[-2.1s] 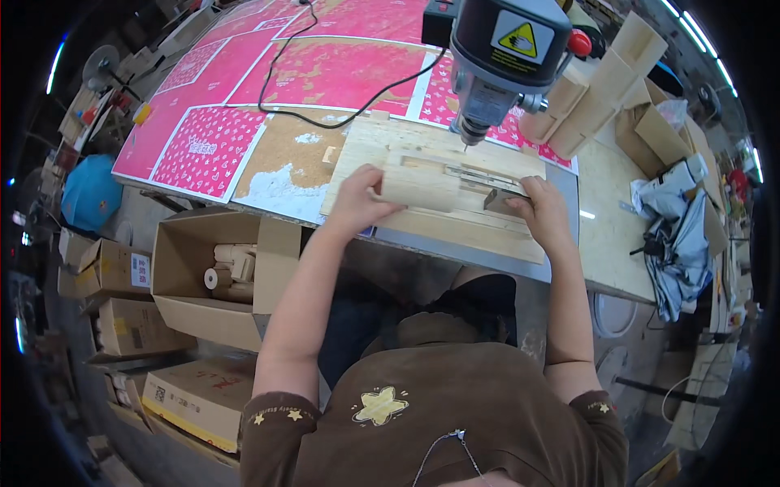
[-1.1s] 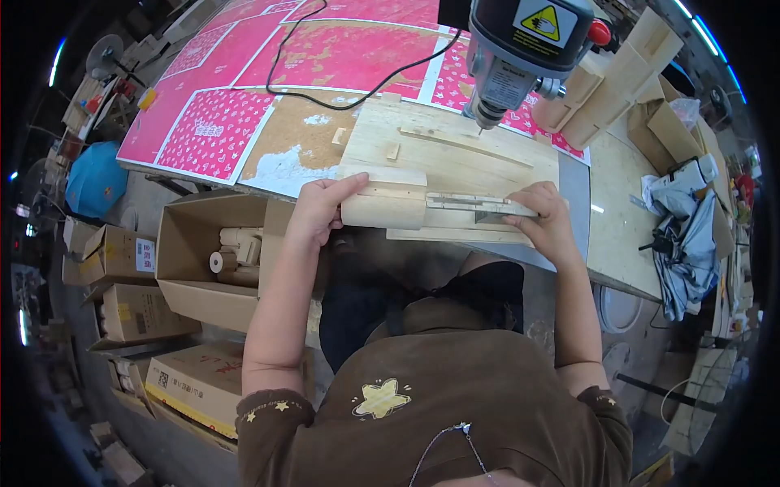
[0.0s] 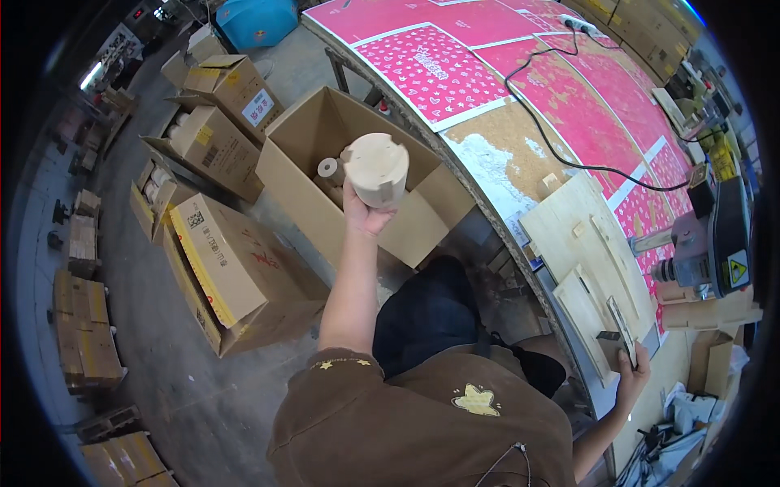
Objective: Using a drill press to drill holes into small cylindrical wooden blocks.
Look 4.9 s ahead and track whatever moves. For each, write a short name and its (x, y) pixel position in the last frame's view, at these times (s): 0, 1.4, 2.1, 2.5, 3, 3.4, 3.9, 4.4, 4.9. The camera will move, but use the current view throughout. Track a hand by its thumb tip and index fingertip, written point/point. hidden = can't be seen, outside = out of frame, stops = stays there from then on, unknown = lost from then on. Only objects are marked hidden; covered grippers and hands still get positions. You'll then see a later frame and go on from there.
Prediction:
grooved wooden cylinder: (708, 290) (708, 290) (701, 287) (696, 271) (725, 315) (656, 363) (571, 246) (585, 301) (610, 301)
left hand: (349, 167)/(377, 162) (502, 227)/(489, 242) (507, 247)/(494, 264) (506, 257)/(495, 272) (546, 250)/(538, 260) (632, 358)/(660, 307) (571, 228)/(558, 193) (594, 277)/(584, 250) (580, 315)/(597, 273)
right hand: (622, 355)/(630, 345) (617, 352)/(632, 340) (698, 264)/(713, 267) (698, 264)/(709, 253) (713, 327)/(736, 307) (634, 396)/(688, 376) (618, 340)/(642, 330) (611, 340)/(627, 333) (620, 336)/(641, 332)

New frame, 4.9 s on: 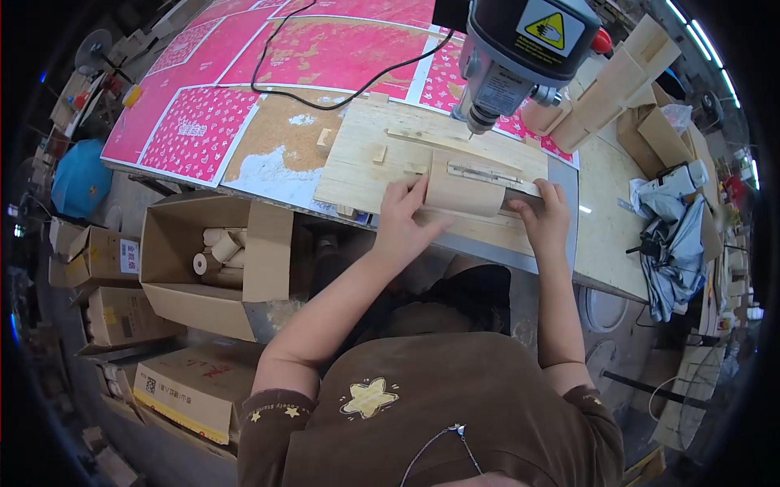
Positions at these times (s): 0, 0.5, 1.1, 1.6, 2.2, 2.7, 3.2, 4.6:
grooved wooden cylinder: (466, 186) (447, 152) (448, 152) (445, 153) (473, 163) (468, 161) (466, 161) (394, 179)
wooden drilling jig with metal guide: (480, 198) (469, 171) (475, 172) (471, 174) (494, 184) (490, 182) (489, 182) (474, 201)
drill press feed lever with red knob: (597, 46) (597, 46) (609, 48) (551, 135) (604, 41) (554, 136) (588, 94) (595, 45)
left hand: (446, 222)/(428, 175) (419, 183)/(412, 141) (416, 184)/(415, 144) (413, 184)/(412, 146) (441, 189)/(441, 151) (436, 189)/(436, 152) (437, 191)/(435, 154) (374, 152)/(364, 173)
right hand: (514, 203)/(533, 182) (500, 174)/(521, 153) (597, 24)/(598, 37) (534, 161)/(529, 156) (601, 23)/(595, 34) (544, 162)/(539, 166) (602, 64)/(592, 72) (520, 204)/(531, 185)

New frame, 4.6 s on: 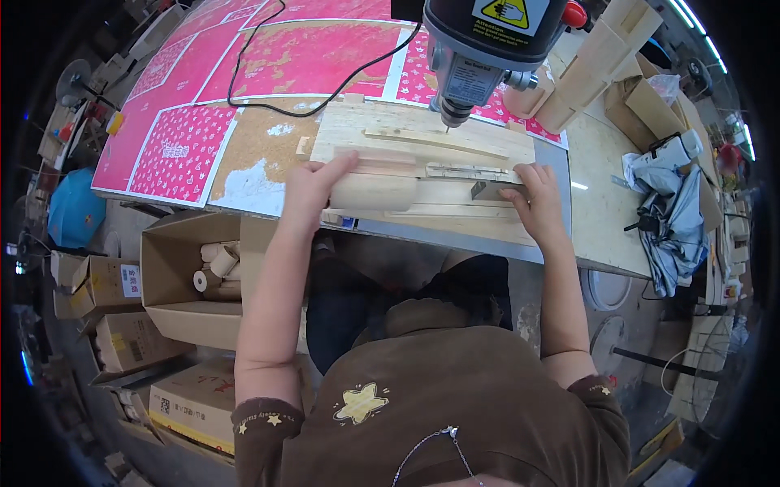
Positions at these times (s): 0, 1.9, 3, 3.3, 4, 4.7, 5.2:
grooved wooden cylinder: (374, 181) (422, 151) (449, 154) (452, 153) (442, 154) (347, 177) (372, 191)
wooden drilling jig with metal guide: (461, 192) (450, 167) (473, 170) (474, 171) (466, 172) (450, 189) (461, 202)
drill press feed lever with red knob: (569, 19) (540, 117) (541, 109) (527, 121) (557, 29) stops
left hand: (350, 157)/(344, 178) (396, 184)/(391, 150) (421, 185)/(415, 151) (423, 186)/(416, 151) (424, 183)/(414, 158) (324, 166)/(325, 177) (358, 163)/(347, 183)
right hand: (507, 191)/(517, 171) (533, 147)/(527, 143) (543, 130)/(537, 136) (512, 148)/(503, 142) (544, 61)/(538, 65) (492, 185)/(499, 165) (497, 194)/(505, 176)

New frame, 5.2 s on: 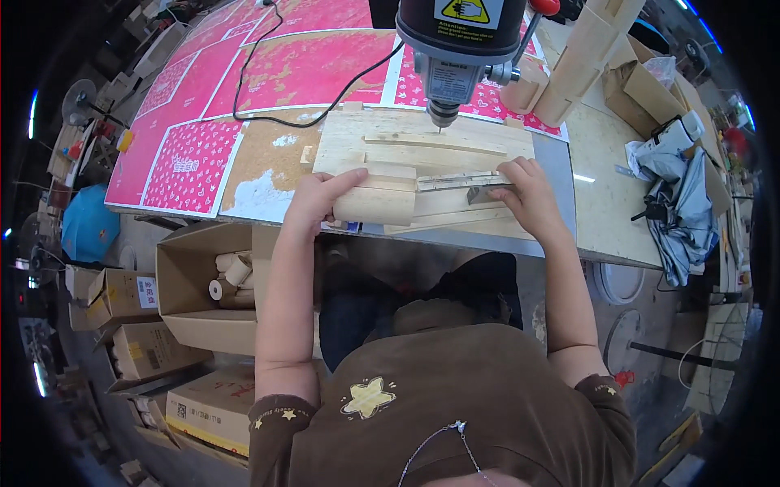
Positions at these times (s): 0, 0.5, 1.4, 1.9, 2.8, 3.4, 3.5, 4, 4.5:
grooved wooden cylinder: (374, 195) (438, 183) (419, 153) (420, 153) (448, 155) (449, 154) (448, 154) (444, 156) (404, 166)
wooden drilling jig with metal guide: (461, 201) (464, 194) (443, 166) (444, 165) (471, 169) (472, 168) (471, 167) (470, 169) (457, 176)
drill press feed lever with red knob: (536, 21) (536, 21) outside (513, 103) (540, 25) (511, 113) (512, 112) (537, 14) (540, 16)
left hand: (358, 169)/(350, 189) (404, 171)/(399, 182) (397, 186)/(388, 153) (397, 187)/(390, 154) (422, 187)/(413, 155) (422, 187)/(416, 154) (421, 186)/(415, 154) (429, 188)/(417, 164) (388, 193)/(377, 173)
right hand: (497, 191)/(503, 172) (494, 190)/(501, 171) outside (522, 129)/(522, 141) outside/(544, 7) (500, 147)/(496, 143) (508, 147)/(503, 144) outside/(529, 5) (499, 170)/(504, 155)

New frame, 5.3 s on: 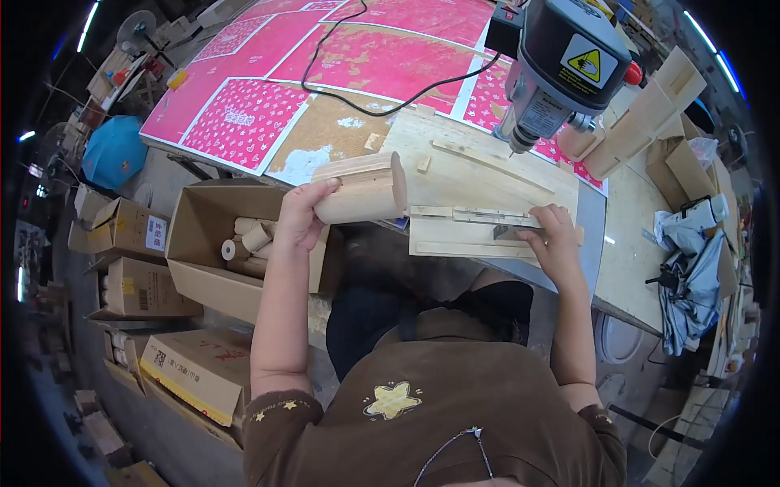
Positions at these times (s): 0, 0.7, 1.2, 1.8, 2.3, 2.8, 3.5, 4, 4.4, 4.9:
grooved wooden cylinder: (360, 189) (272, 230) hidden hidden hidden hidden hidden hidden hidden hidden
grooved wooden cylinder: (578, 140) (578, 140) (578, 140) (578, 140) (573, 134) (620, 186) (417, 217) (420, 208) (478, 201) (479, 169)
wooden drilling jig with metal guide: (480, 233) (476, 234) (476, 232) (513, 220) (513, 220) (513, 220) (498, 228) (488, 226) (500, 218) (498, 189)
left hand: (329, 180)/(335, 182) (253, 240)/(265, 239) (255, 236)/(263, 233) (328, 214)/(330, 233) (338, 230)/(336, 254) (409, 223)/(407, 206) (399, 202)/(372, 172) (411, 184)/(388, 169) (462, 214)/(436, 175) (454, 198)/(449, 157)
right hand: (525, 233)/(533, 213) (536, 232)/(545, 211) (536, 236)/(547, 214) (621, 148)/(637, 132) (571, 132)/(567, 105) (618, 210)/(642, 162) (522, 234)/(553, 200) (524, 227)/(537, 207) (529, 221)/(546, 200) (527, 192)/(545, 174)

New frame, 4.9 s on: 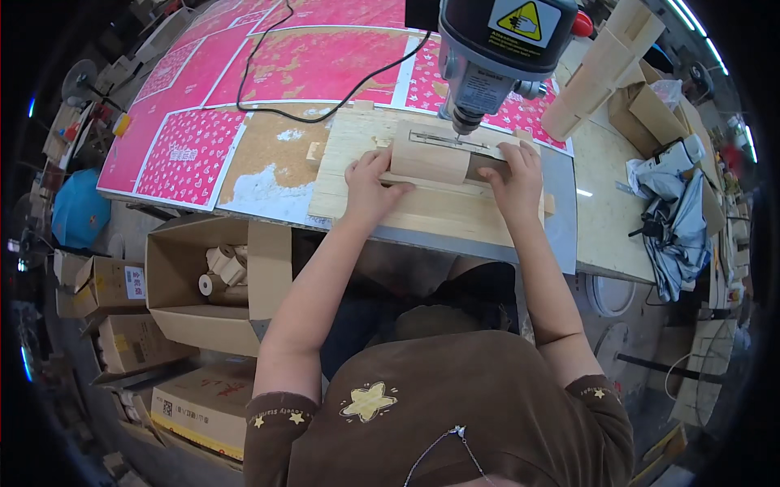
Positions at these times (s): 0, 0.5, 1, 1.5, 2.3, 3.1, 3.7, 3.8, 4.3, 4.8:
grooved wooden cylinder: (430, 155) (429, 157) (430, 156) (428, 157) (465, 162) (471, 157) (465, 156) (454, 162) (375, 193) (444, 184)
wooden drilling jig with metal guide: (455, 172) (454, 174) (457, 175) (455, 175) (488, 181) (493, 170) (483, 172) (478, 176) (458, 197) (470, 197)
drill press feed lever with red knob: (578, 30) (578, 30) (576, 30) (536, 116) (583, 55) (557, 115) (572, 32) stops
left hand: (410, 189)/(396, 148) (410, 187)/(397, 152) (406, 191)/(398, 162) (404, 190)/(397, 163) (436, 192)/(435, 158) (444, 190)/(433, 168) (440, 186)/(426, 161) (425, 191)/(414, 167) (352, 168)/(352, 189) (423, 195)/(404, 177)
right hand: (485, 169)/(501, 147) (485, 170)/(506, 143) (565, 11)/(553, 28) (541, 152)/(535, 152) (587, 15)/(582, 25) (585, 125)/(581, 115) (506, 179)/(511, 146) (502, 178)/(509, 153) (500, 194)/(506, 175) (499, 194)/(504, 170)

